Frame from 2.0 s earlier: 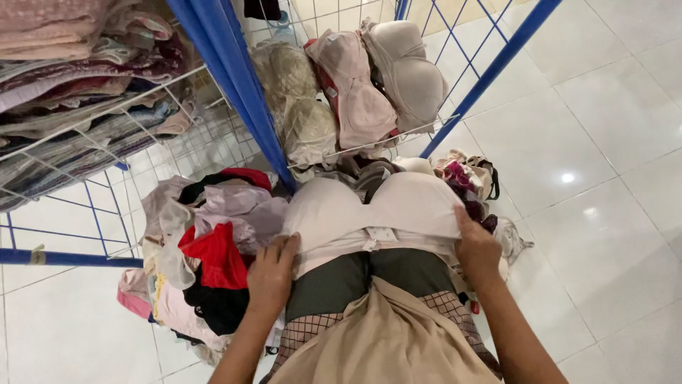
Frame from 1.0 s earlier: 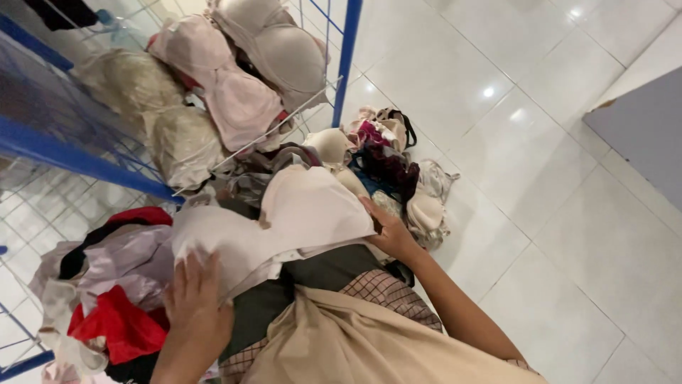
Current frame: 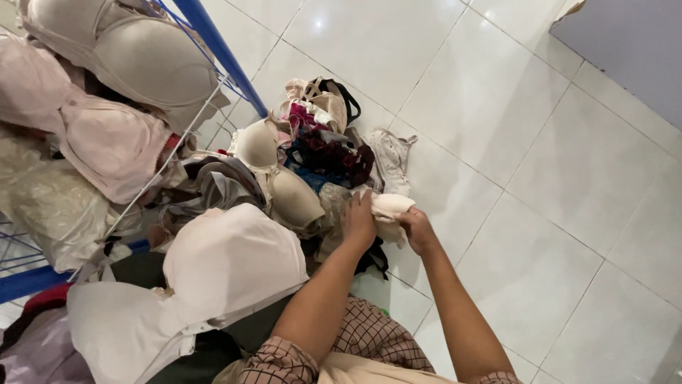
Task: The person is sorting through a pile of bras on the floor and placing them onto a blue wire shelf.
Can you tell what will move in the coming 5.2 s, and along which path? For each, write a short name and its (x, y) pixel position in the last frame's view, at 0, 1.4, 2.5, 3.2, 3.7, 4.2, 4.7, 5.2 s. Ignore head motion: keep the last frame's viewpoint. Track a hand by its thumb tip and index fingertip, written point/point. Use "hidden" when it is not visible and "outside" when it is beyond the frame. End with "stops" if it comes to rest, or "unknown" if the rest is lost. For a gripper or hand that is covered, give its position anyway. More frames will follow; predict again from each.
cream padded bra with paw logo: (391, 209) (349, 207) (84, 339) (89, 333) (194, 305) (165, 332) (182, 304) (143, 305)
left hand: (367, 225)/(366, 193) (310, 266)/(293, 249) outside outside outside outside/(90, 367) (101, 377)/(90, 343) (351, 224)/(350, 192)
right hand: (398, 214)/(391, 204) (350, 195)/(417, 147) (229, 244)/(200, 232) (261, 230)/(248, 244) (288, 264)/(269, 265) (252, 302)/(186, 302) (274, 271)/(218, 270) (327, 237)/(318, 210)

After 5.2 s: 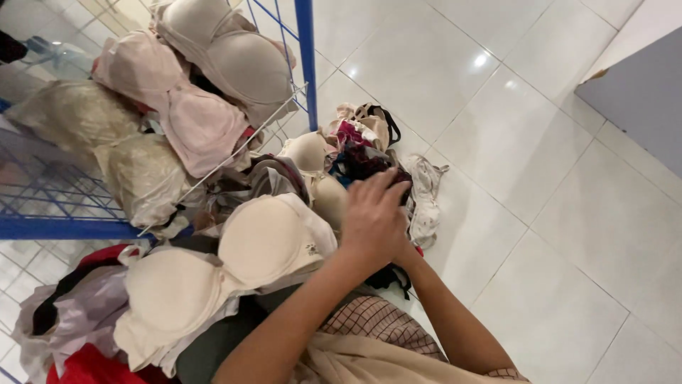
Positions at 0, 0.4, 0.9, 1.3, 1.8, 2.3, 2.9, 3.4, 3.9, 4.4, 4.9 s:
black and red lace bra: (373, 167) (371, 172) (374, 171) (431, 196) (455, 194) (469, 226) (387, 242) (210, 290) (200, 297) (216, 260) (209, 269)
left hand: (400, 209)/(402, 182) (393, 207)/(379, 195) (390, 211)/(383, 182) (400, 206)/(393, 194) (432, 226)/(418, 204) (409, 231)/(395, 223) (293, 242)/(283, 227) (169, 351)/(161, 334) (156, 320)/(125, 291) (203, 270)/(170, 244) (396, 234)/(384, 216)
right hand: (368, 231)/(361, 208) (395, 207)/(395, 195) (400, 215)/(396, 207) (463, 196)/(463, 183) (485, 175)/(478, 166) (515, 200)/(507, 184) (482, 225)/(465, 204) (340, 262)/(330, 262) (282, 246)/(272, 228) (283, 254)/(280, 205) (381, 221)/(388, 217)

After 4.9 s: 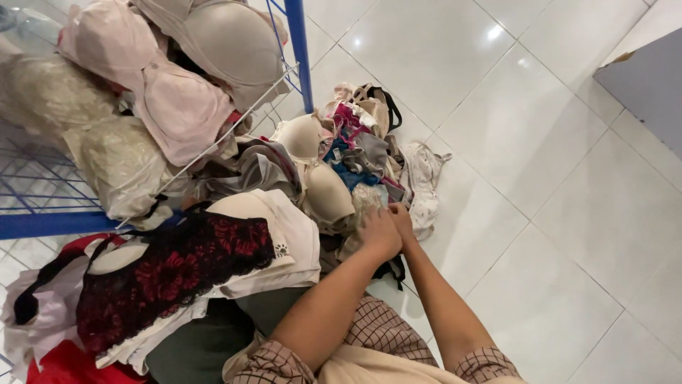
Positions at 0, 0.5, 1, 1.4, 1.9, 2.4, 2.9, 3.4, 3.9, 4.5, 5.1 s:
cream lace bra: (368, 203) (369, 201) (400, 184) (428, 189) (458, 238) (401, 210) (408, 207) (476, 206) (381, 207) (184, 276) (149, 308)
left hand: (395, 225)/(383, 206) (384, 229)/(370, 203) (400, 222)/(381, 186) (421, 237)/(424, 194) (410, 215)/(407, 194) (403, 212)/(403, 197) (412, 218)/(409, 206) (390, 214)/(393, 197) (164, 206)/(175, 179) outside/(39, 353) outside
right hand: (381, 208)/(388, 204) (372, 215)/(371, 213) (449, 181)/(437, 174) (513, 185)/(496, 179) (518, 195)/(505, 190) (414, 239)/(421, 191) (420, 217)/(436, 190) (558, 193)/(575, 176) (600, 179)/(588, 162) (322, 212)/(301, 220) (311, 196)/(292, 211)

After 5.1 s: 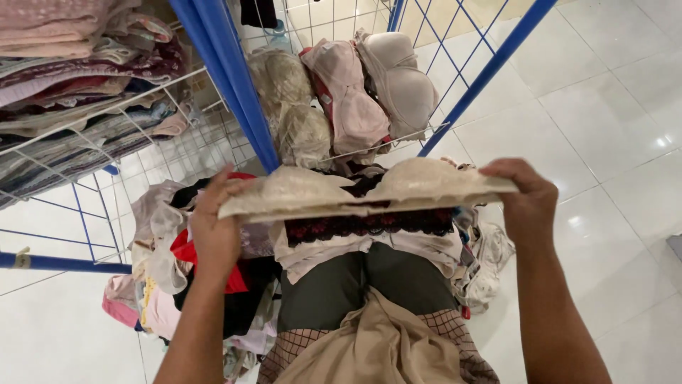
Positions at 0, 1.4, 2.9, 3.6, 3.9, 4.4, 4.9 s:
cream lace bra: (364, 194) (365, 216) (354, 218) (375, 199) stops
ivory smooth padded bra: (429, 198) (429, 198) (429, 198) (429, 198) (431, 197) (434, 197) (487, 210)
left hand: (235, 202)/(252, 188) (296, 263)/(265, 215) (378, 264)/(377, 269) (453, 230)/(433, 223) (445, 233)/(423, 227) (454, 241)/(430, 233) (465, 248)/(444, 224)
right hand: (497, 172)/(487, 173) (451, 236)/(460, 200) (333, 198)/(347, 184) (426, 243)/(431, 247) (428, 242)/(430, 246) (417, 239)/(430, 230) (512, 245)/(502, 235)

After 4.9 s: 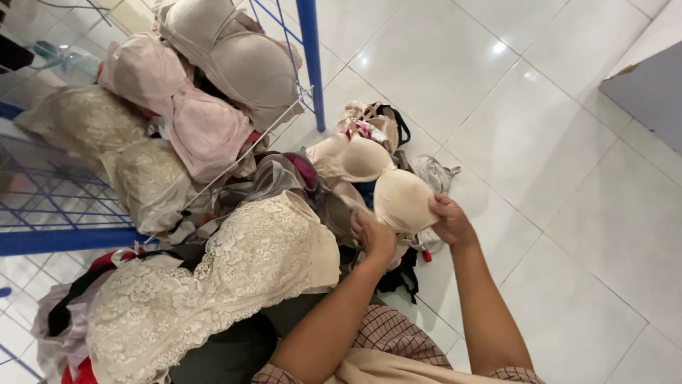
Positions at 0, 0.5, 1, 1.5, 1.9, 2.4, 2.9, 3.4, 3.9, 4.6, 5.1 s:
ivory smooth padded bra: (386, 183) (461, 244) (409, 231) (411, 226) (425, 226) (509, 222) (299, 243) (222, 305) (230, 299) (212, 291) (202, 284)
left hand: (386, 225)/(359, 207) (441, 241)/(423, 203) (407, 217)/(404, 205) (403, 223)/(405, 204) (394, 222)/(399, 201) (391, 234)/(394, 215) (98, 253)/(103, 241) outside/(120, 369) outside/(130, 364) (191, 305)/(175, 274) (290, 260)/(284, 231)
right hand: (431, 200)/(420, 191) (487, 206)/(468, 200) (409, 269)/(421, 219) (416, 237)/(427, 213) (457, 224)/(466, 228) (613, 221)/(622, 224) unknown

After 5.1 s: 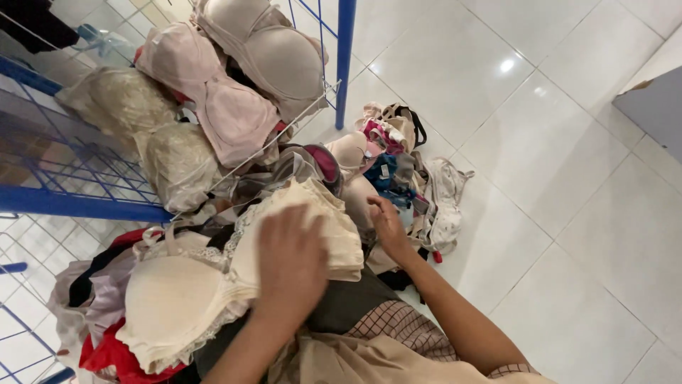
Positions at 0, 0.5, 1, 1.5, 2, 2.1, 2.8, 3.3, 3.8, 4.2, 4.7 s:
pale peach padded bra: (354, 179) (355, 187) (399, 194) (449, 227) (465, 232) (452, 230) (465, 208) (522, 206) (322, 134) (263, 256) (270, 250)
left hand: (325, 248)/(321, 220) (396, 243)/(391, 231) (394, 242)/(388, 231) (419, 226)/(417, 196) (435, 219)/(427, 201) (427, 217)/(421, 201) (419, 218)/(423, 209) (419, 234)/(428, 216) (100, 223)/(94, 202) (164, 355)/(151, 318) (183, 354)/(153, 320)
right hand: (371, 215)/(368, 199) (375, 223)/(382, 217) (448, 215)/(450, 213) (481, 215)/(465, 212) (499, 213)/(484, 215) (492, 216)/(485, 218) (506, 214)/(509, 199) (646, 197)/(649, 188) (520, 104)/(517, 75) (376, 227)/(341, 212) (373, 233)/(353, 198)

